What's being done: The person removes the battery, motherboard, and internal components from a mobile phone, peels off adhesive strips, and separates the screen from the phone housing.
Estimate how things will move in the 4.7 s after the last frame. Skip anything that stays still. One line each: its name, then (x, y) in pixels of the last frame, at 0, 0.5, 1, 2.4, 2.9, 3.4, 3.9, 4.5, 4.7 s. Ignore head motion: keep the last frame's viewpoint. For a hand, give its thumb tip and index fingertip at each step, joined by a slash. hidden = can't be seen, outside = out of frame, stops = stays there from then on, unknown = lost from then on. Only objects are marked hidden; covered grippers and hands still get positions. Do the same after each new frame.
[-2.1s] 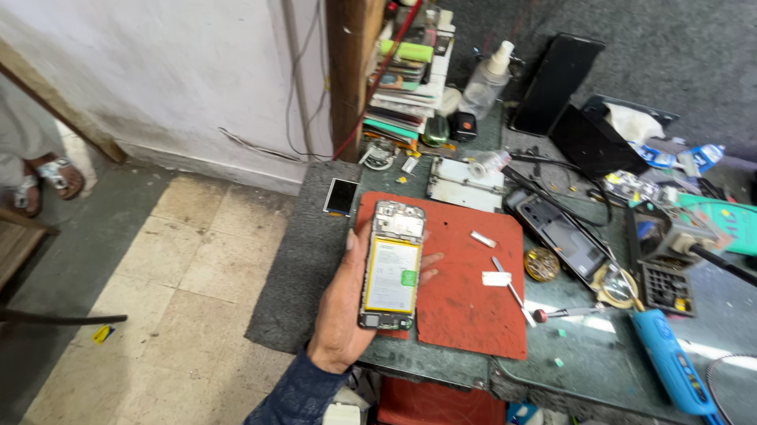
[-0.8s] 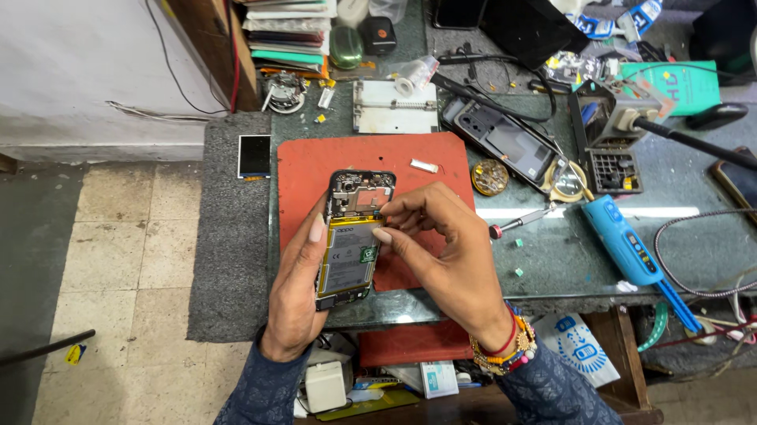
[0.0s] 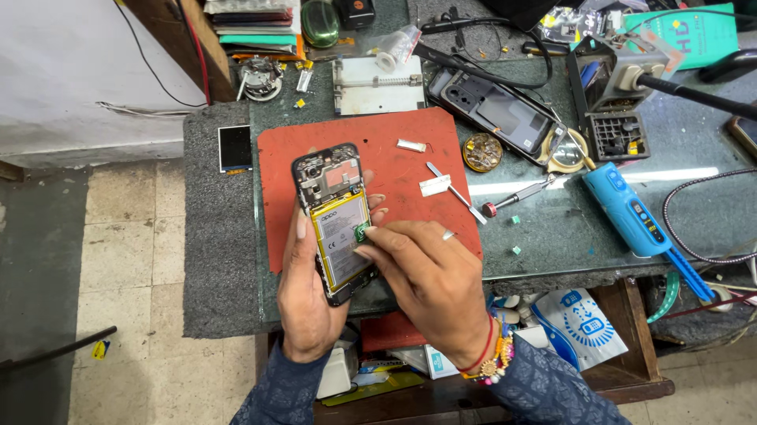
opened smartphone body: (337, 224) (338, 227) (340, 227) (334, 239) (331, 235) (332, 235) (332, 244) (391, 264) (402, 213)
yellow-edged phone battery: (344, 241) (345, 244) (348, 244) (344, 251) (342, 249) (343, 251) (343, 258) (381, 280) (385, 220)
green adhesive pull tab: (361, 233) (362, 235) (365, 233) (371, 243) (368, 237) (377, 235) (375, 247) (407, 302) (400, 254)
left hand: (297, 223)/(331, 174) (302, 228)/(337, 181) (304, 232)/(338, 184) (349, 247)/(360, 215) (353, 247)/(359, 214) (360, 238)/(351, 207) (363, 236)/(287, 176) (405, 286)/(370, 181) (333, 222)/(301, 179)
right hand: (367, 252)/(372, 231) (368, 246)/(377, 228) (373, 246)/(377, 228) (375, 248)/(386, 235) (371, 256)/(381, 235) (386, 242)/(397, 238) (391, 258)/(396, 254) (408, 250)/(403, 210) (435, 210)/(451, 183)

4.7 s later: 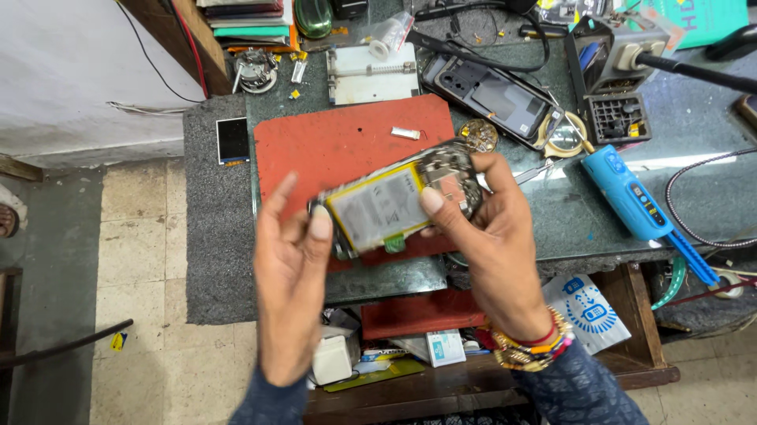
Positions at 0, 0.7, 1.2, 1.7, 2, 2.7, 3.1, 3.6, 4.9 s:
opened smartphone body: (396, 202) (388, 215) (371, 214) (388, 226) (390, 236) (383, 242) (380, 246) (378, 252) (383, 275)
yellow-edged phone battery: (378, 209) (384, 216) (364, 210) (381, 223) (382, 232) (384, 238) (381, 241) (378, 247) (383, 271)
left hand: (325, 211)/(297, 169) (382, 260)/(325, 185) (367, 239)/(308, 170) (395, 254)/(328, 173) (393, 269)/(328, 174) (409, 274)/(342, 205) (410, 277)/(339, 208) (410, 287)/(336, 216) (416, 308)/(340, 241)
right hand: (429, 198)/(446, 171) (440, 206)/(438, 166) (389, 258)/(417, 221) (416, 244)/(420, 241) (412, 255)/(410, 244) (419, 256)/(421, 259) (416, 253)/(421, 257) (417, 259)/(421, 264) (422, 284)/(425, 287)

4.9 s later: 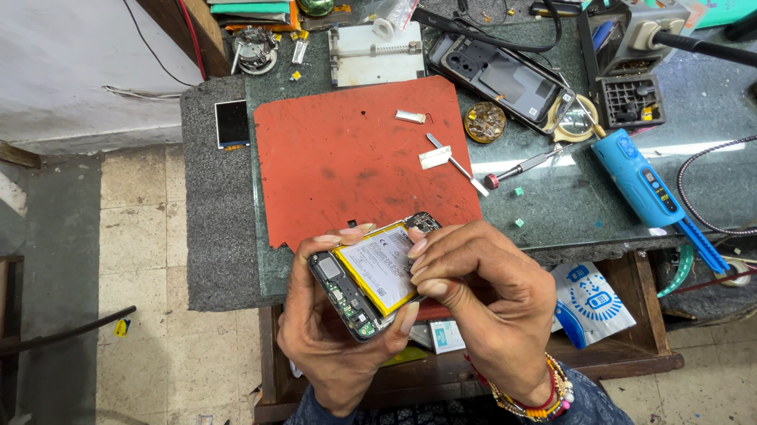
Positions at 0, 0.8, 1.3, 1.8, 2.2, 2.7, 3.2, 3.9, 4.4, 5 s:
opened smartphone body: (382, 272) (387, 272) (374, 268) (380, 270) (365, 257) (363, 228) (386, 219) (388, 231) (389, 235) (378, 265)
yellow-edged phone battery: (382, 267) (377, 266) (369, 264) (372, 267) (361, 252) (355, 224) (376, 214) (383, 223) (385, 226) (377, 263)
green adhesive pull tab: hidden (403, 292) (376, 280) (378, 293) (383, 275) (373, 243) hidden hidden hidden (395, 272)
left hand: (417, 305)/(338, 237) (386, 292)/(330, 222) (348, 293)/(313, 219) (378, 301)/(319, 204) (387, 291)/(290, 199) (382, 258)/(308, 181) (404, 233)/(354, 192) (419, 242)/(355, 201) (423, 244)/(355, 205) (401, 276)/(338, 239)
right hand: (423, 280)/(426, 284) (418, 283)/(407, 279) (434, 316)/(416, 291) (420, 313)/(414, 299) (422, 292)/(403, 252) (393, 240)/(379, 233) (419, 213)/(418, 216) (428, 216)/(430, 221) (428, 218)/(433, 224) (552, 189)/(529, 183)

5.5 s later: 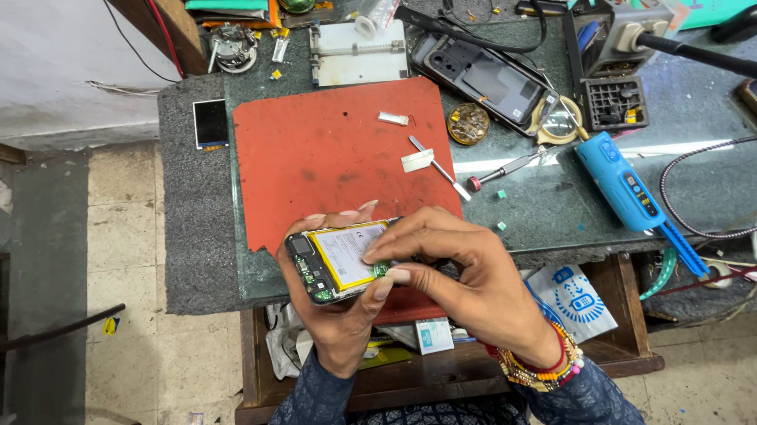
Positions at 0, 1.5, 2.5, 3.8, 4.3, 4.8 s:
opened smartphone body: (356, 259) (450, 284) (505, 303) (322, 214) (327, 207) (358, 210)
yellow-edged phone battery: (354, 255) hidden (496, 300) (312, 228) (322, 221) (359, 226)
green adhesive pull tab: (381, 269) hidden (624, 269) (605, 209) (514, 194) (514, 194)
left hand: (387, 281)/(316, 220) (420, 265)/(420, 237) (470, 296)/(457, 290) (289, 257)/(268, 235) (295, 257)/(278, 235) (351, 274)/(317, 240)
right hand: (396, 277)/(377, 260) (549, 126)/(549, 131) (661, 287)/(591, 275) (628, 243)/(638, 215) (586, 175)/(628, 149) (388, 269)/(399, 203)

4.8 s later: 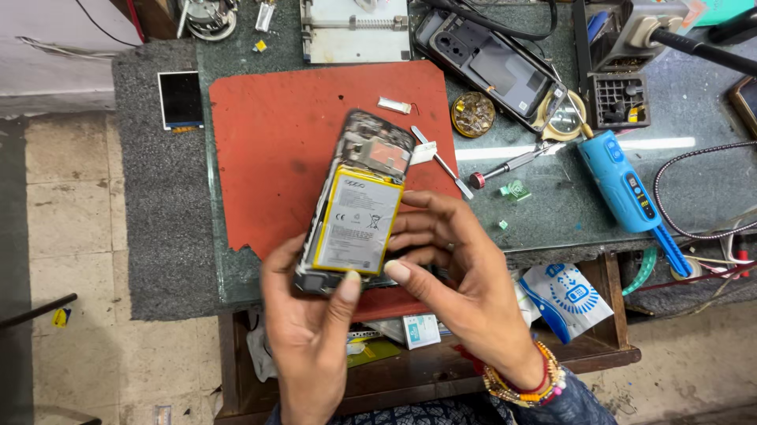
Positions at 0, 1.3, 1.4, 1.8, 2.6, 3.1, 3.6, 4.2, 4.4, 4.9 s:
opened smartphone body: (357, 205) (316, 247) (322, 255) (329, 263) (284, 267) (312, 254) (343, 221) (345, 219) (349, 220) (356, 200)
yellow-edged phone battery: (357, 222) (345, 308) (354, 312) (388, 301) (338, 154) (311, 121) stops
left hand: (350, 276)/(310, 236) (208, 260)/(320, 178) (205, 283)/(324, 180) (213, 315)/(328, 210) (169, 256)/(267, 195) (202, 227)/(307, 177) (290, 208)/(246, 121) (305, 192)/(245, 87) (289, 179)/(231, 70) (366, 260)/(271, 178)
right hand: (392, 273)/(405, 200) (357, 332)/(359, 302) (356, 326)/(362, 294) (379, 303)/(395, 296) (346, 162)/(344, 93) (378, 270)/(368, 213) (399, 259)/(392, 211) (402, 253)/(393, 207) (405, 251)/(396, 199) (410, 249)/(413, 198)

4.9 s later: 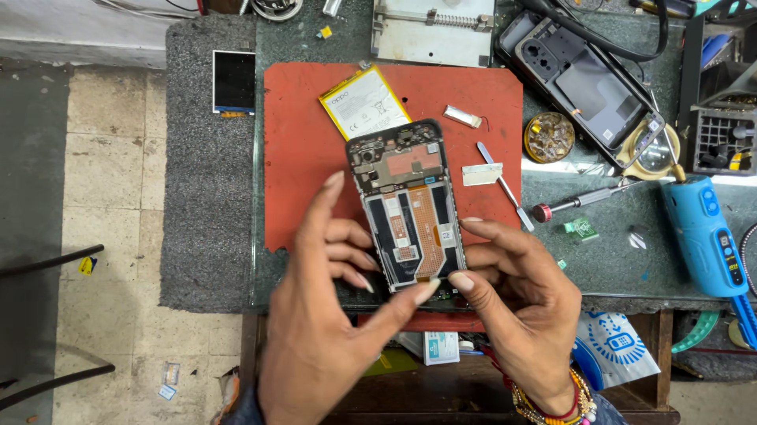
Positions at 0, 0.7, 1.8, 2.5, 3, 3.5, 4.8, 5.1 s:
opened smartphone body: (408, 214) (391, 246) (386, 232) (381, 235) (371, 227) (377, 226) (385, 227) (387, 229)
small flat razor blade: (481, 174) (481, 174) (474, 154) (423, 208) (376, 208) (371, 205) (436, 213) (433, 212)
metal tweezers: (505, 187) (505, 187) (498, 194) (489, 170) stops
left hand: (418, 288)/(329, 182) (386, 304)/(383, 264) (388, 291)/(378, 249) (385, 289)/(372, 248) (377, 287)/(366, 248) (377, 283)/(369, 250) (383, 281)/(372, 242) (385, 282)/(375, 244)
right hand: (459, 277)/(472, 223) (483, 244)/(457, 215) (493, 177)/(468, 138) (458, 213)/(432, 203) (397, 240)/(371, 208) (383, 236)/(359, 202) (456, 252)/(425, 215) (456, 250)/(426, 208)

